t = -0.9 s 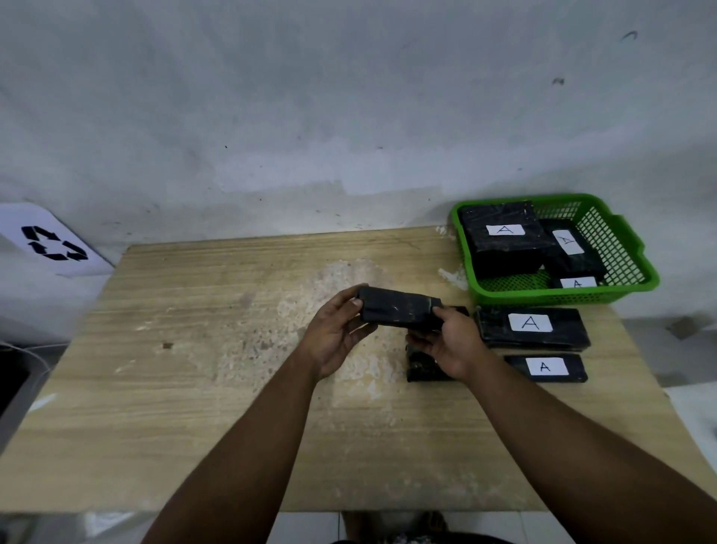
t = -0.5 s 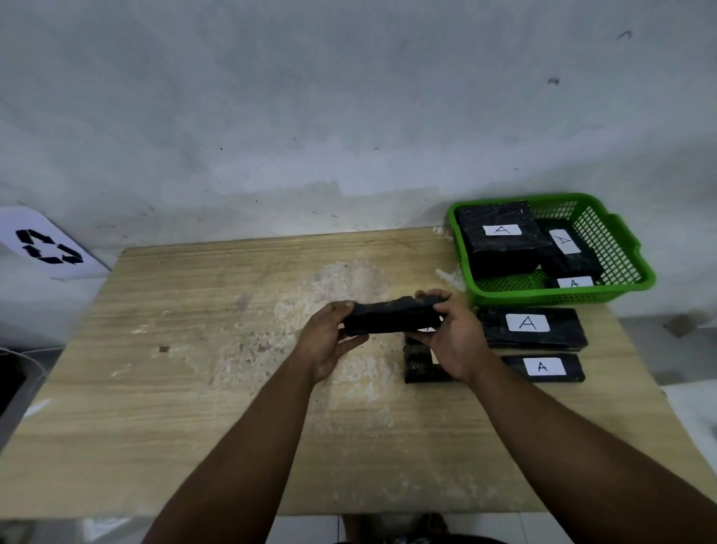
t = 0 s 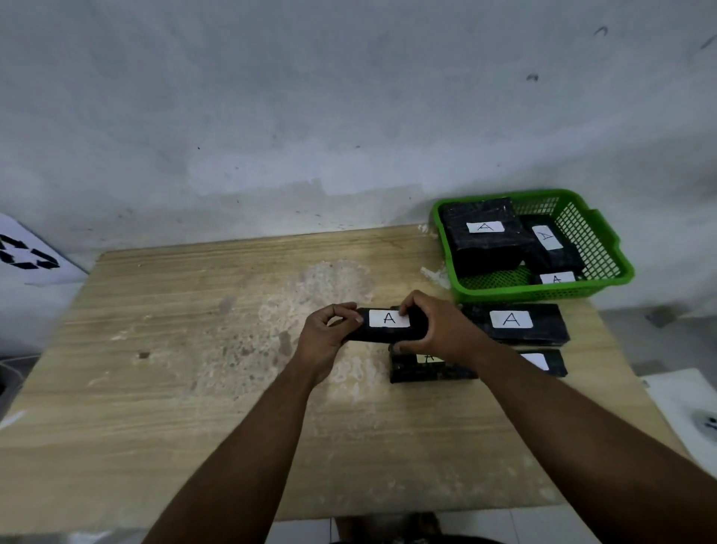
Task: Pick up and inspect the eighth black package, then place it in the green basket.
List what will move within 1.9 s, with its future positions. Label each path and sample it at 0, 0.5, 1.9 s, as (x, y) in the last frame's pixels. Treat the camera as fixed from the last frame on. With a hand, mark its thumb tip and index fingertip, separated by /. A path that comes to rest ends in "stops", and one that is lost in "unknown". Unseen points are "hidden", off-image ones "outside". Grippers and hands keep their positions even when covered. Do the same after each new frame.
small black package labeled A: (388, 324) (429, 269) (482, 279)
left hand: (360, 322)/(358, 322) (370, 320)/(345, 296) (376, 372)/(346, 320)
right hand: (395, 350)/(404, 318) (442, 290)/(443, 256) (493, 278)/(495, 275)

